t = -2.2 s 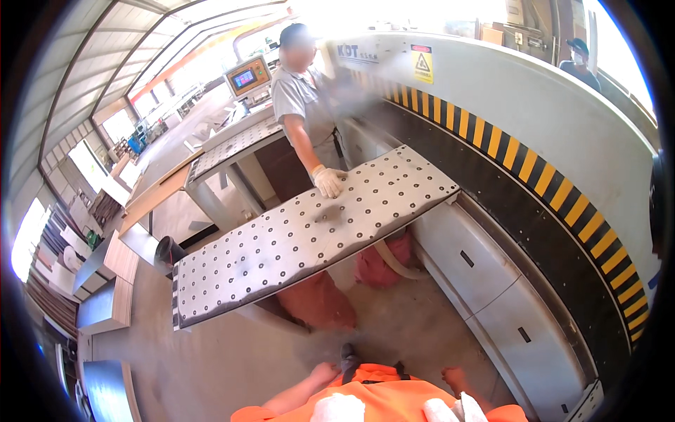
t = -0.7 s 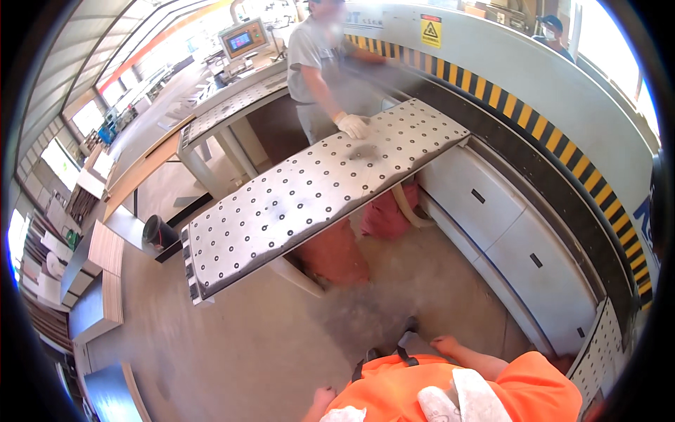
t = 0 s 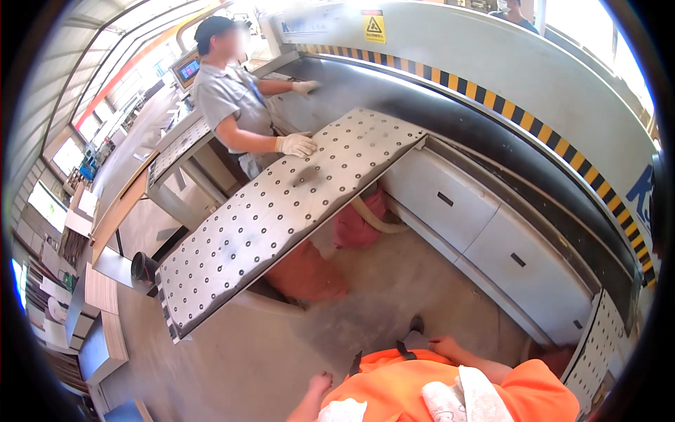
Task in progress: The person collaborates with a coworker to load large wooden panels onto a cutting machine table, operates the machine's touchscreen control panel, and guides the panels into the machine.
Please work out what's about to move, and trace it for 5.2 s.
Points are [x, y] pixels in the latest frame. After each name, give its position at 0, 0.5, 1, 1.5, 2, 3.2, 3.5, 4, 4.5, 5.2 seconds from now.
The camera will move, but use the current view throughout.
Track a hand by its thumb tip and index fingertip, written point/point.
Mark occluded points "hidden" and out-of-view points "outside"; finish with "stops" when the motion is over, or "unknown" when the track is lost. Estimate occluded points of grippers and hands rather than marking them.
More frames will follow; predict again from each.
large black wooden panel: hidden hidden hidden hidden [436, 106] [361, 103] [361, 101] [414, 108] [374, 126] [269, 199]
left hand: [332, 373]/[332, 375] [388, 331]/[382, 330] [343, 347]/[341, 347] [329, 349]/[330, 349] [334, 347]/[334, 347] [398, 228]/[394, 230] [424, 195]/[426, 204] [442, 185]/[442, 191] [434, 217]/[436, 223] [363, 309]/[367, 309]
right hand: [429, 345]/[431, 341] [458, 268]/[455, 256] [438, 312]/[435, 303] [412, 324]/[411, 316] [422, 298]/[419, 293] [481, 203]/[477, 204] [481, 208]/[474, 208] [528, 247]/[520, 245] [531, 278]/[523, 282] [496, 322]/[484, 333]

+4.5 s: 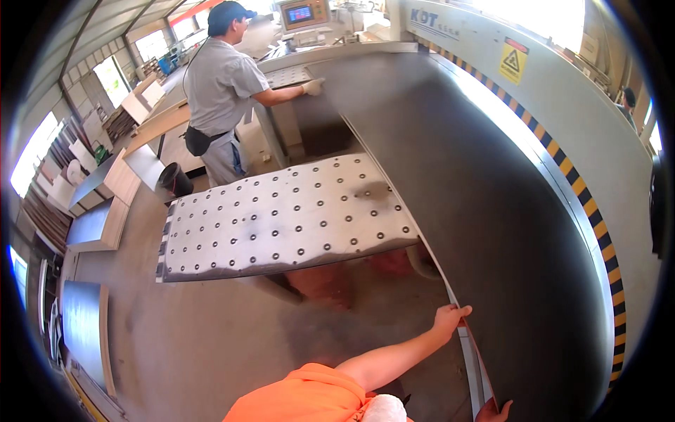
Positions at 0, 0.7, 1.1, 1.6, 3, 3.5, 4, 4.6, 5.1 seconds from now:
large black wooden panel: [469, 185] [309, 209] [253, 219] [320, 202] [281, 110] [233, 107] stops
left hand: [470, 306]/[468, 311] [349, 364]/[352, 364] [313, 337]/[318, 340] [299, 262]/[299, 276] [291, 198]/[283, 187] [236, 277]/[231, 266] [156, 336]/[155, 335] [141, 224]/[143, 221] [206, 129]/[210, 123]
right hand: [511, 402]/[503, 403] outside [438, 398]/[427, 395] [456, 319]/[441, 328] [432, 106]/[431, 112] [239, 183]/[241, 180] [233, 196]/[231, 185] [233, 193]/[236, 199] [222, 206]/[222, 209]

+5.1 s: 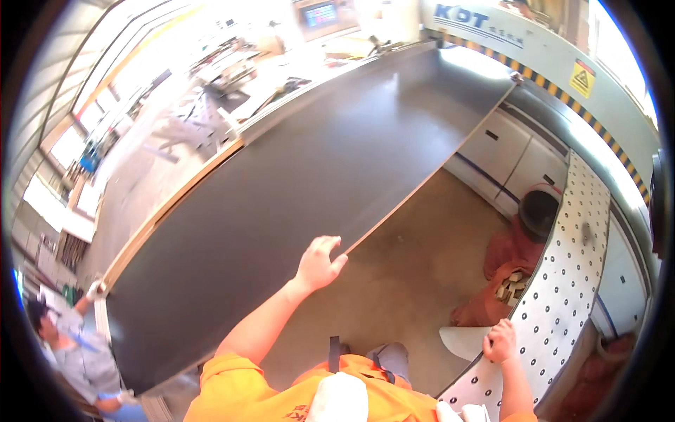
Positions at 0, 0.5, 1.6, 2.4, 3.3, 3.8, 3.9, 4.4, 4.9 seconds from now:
large black wooden panel: [311, 190] [361, 144] [381, 124] [379, 108] [379, 108] [379, 108] [379, 108] [343, 172] [271, 206]
left hand: [342, 256]/[336, 240] [357, 157]/[344, 149] [397, 122]/[380, 120] [355, 27]/[348, 20] [322, 23]/[314, 20] [336, 68]/[331, 63] [341, 113]/[333, 108] [380, 208]/[382, 224] [414, 225]/[398, 239]
right hand: [487, 339]/[491, 341] [499, 215]/[498, 217] [496, 97]/[491, 101] [503, 111]/[497, 117] [505, 115]/[500, 120] [500, 112]/[495, 117] [497, 111]/[493, 116] [490, 103]/[490, 104] [431, 111]/[428, 105]

